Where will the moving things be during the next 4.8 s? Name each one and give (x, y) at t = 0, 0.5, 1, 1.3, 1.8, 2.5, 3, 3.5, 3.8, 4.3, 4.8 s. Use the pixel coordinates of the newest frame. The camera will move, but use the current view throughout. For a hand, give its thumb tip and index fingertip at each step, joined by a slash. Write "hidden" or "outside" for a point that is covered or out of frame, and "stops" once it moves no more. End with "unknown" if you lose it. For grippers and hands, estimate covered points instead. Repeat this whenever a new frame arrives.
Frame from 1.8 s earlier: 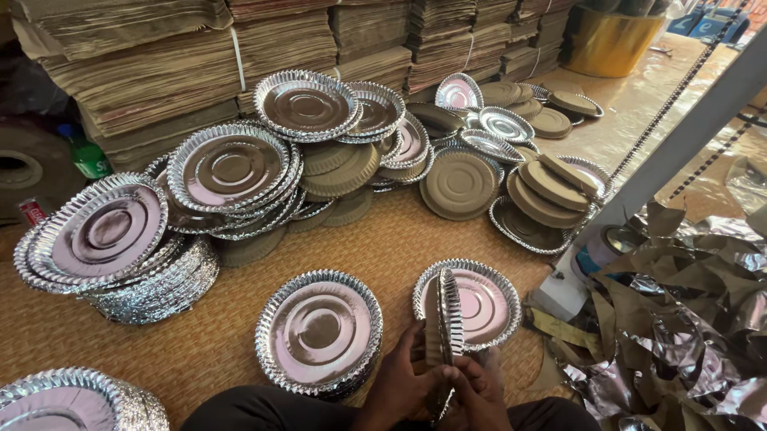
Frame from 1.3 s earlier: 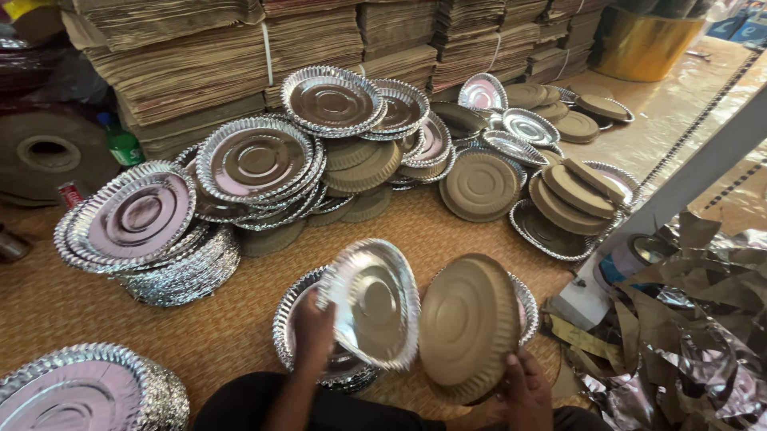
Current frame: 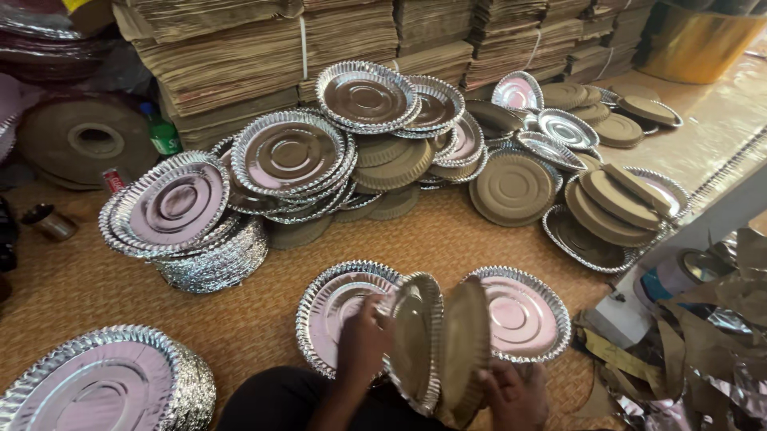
silver foil paper plates with brown backs: (465, 347) (483, 347) (468, 333) (464, 342) (474, 358) (529, 334) (451, 262) (356, 299) (357, 303) stops
bunch of silver foil paper plates: (515, 312) (515, 312) (515, 312) (515, 312) (515, 312) (515, 312) (515, 312) (515, 312) (489, 297) (517, 296) (512, 342)
silver foil paper plate: (415, 340) (362, 305) (366, 305) (366, 305) (366, 305) (366, 305) hidden hidden hidden hidden hidden
silver foil paper plate: hidden hidden hidden hidden (457, 350) (358, 271) (363, 305) hidden hidden hidden hidden
left hand: (386, 314)/(380, 297) (305, 304)/(293, 293) (470, 366)/(456, 333) (474, 369)/(458, 333) (459, 362)/(447, 328) (312, 297)/(296, 277) (315, 290)/(293, 281) (317, 308)/(291, 288) (311, 302)/(290, 277) (372, 306)/(364, 281) (505, 383)/(486, 319)
right hand: (484, 375)/(504, 358) (504, 377)/(505, 366) (470, 386)/(470, 372) (475, 386)/(468, 375) (480, 377)/(478, 366) (543, 369)/(548, 361) (449, 341)/(454, 326) (388, 370)/(374, 347) (477, 351)/(484, 309) (516, 331)/(516, 319) (495, 365)/(491, 350)

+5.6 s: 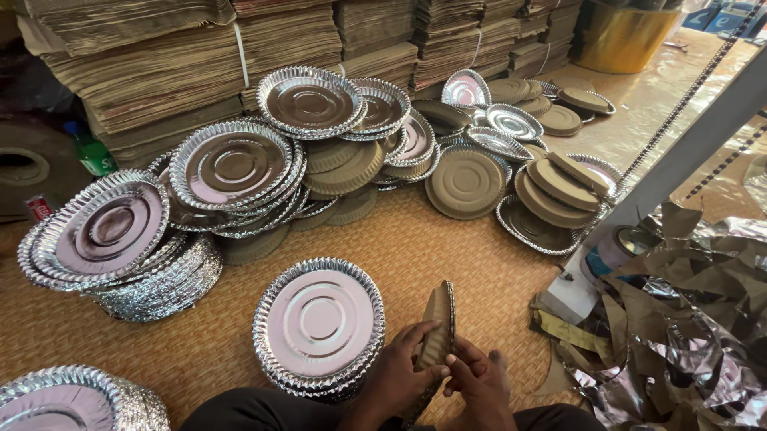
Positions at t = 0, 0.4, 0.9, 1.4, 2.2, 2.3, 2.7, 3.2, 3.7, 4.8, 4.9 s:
bunch of silver foil paper plates: (435, 341) (439, 346) (488, 339) (431, 334) (482, 329) (485, 339) (434, 328) (450, 339) (442, 346) (441, 326) (448, 340)
silver foil paper plate: hidden (381, 331) (311, 313) (320, 318) hidden hidden hidden hidden hidden hidden hidden
silver foil paper plate: hidden hidden hidden hidden (316, 291) (319, 306) (318, 316) stops
left hand: (448, 370)/(438, 321) (357, 322)/(352, 303) (252, 311)/(238, 305) (418, 348)/(407, 319) (257, 301)/(245, 290) (265, 313)/(248, 298) (418, 343)/(403, 310) (453, 375)/(442, 337) (462, 380)/(436, 336) (442, 364)/(434, 344) (418, 343)/(409, 328)
right hand: (452, 357)/(448, 340) (482, 356)/(474, 337) (528, 350)/(524, 333) (469, 355)/(462, 336) (520, 351)/(516, 332) (513, 348)/(511, 334) (468, 352)/(462, 329) (462, 367)/(455, 343) (458, 373)/(450, 351) (461, 357)/(461, 335) (471, 355)/(470, 333)

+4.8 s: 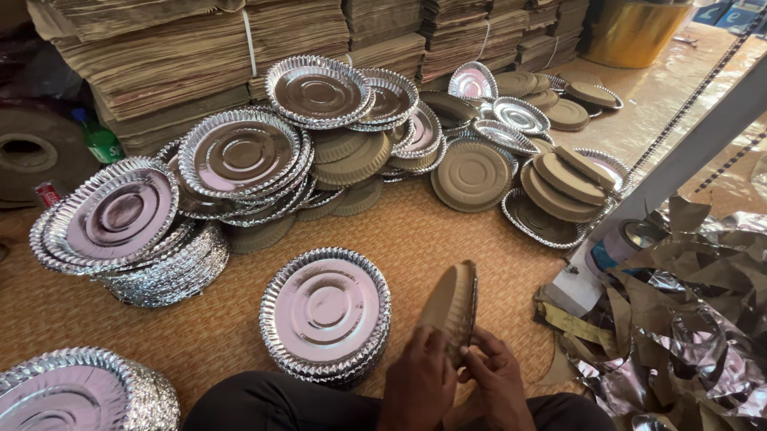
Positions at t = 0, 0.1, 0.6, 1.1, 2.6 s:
bunch of silver foil paper plates: (449, 317) (456, 331) (482, 320) (433, 311) (456, 325)
silver foil paper plate: hidden (439, 313) (327, 305) (316, 307) (316, 307)
left hand: (448, 355)/(441, 335) (425, 334)/(416, 319) (266, 309)/(253, 312) (442, 360)/(416, 309) (466, 375)/(440, 320)
right hand: (466, 350)/(467, 328) (477, 348)/(475, 326) (514, 344)/(515, 321) (464, 349)/(460, 321) (476, 350)/(464, 329)

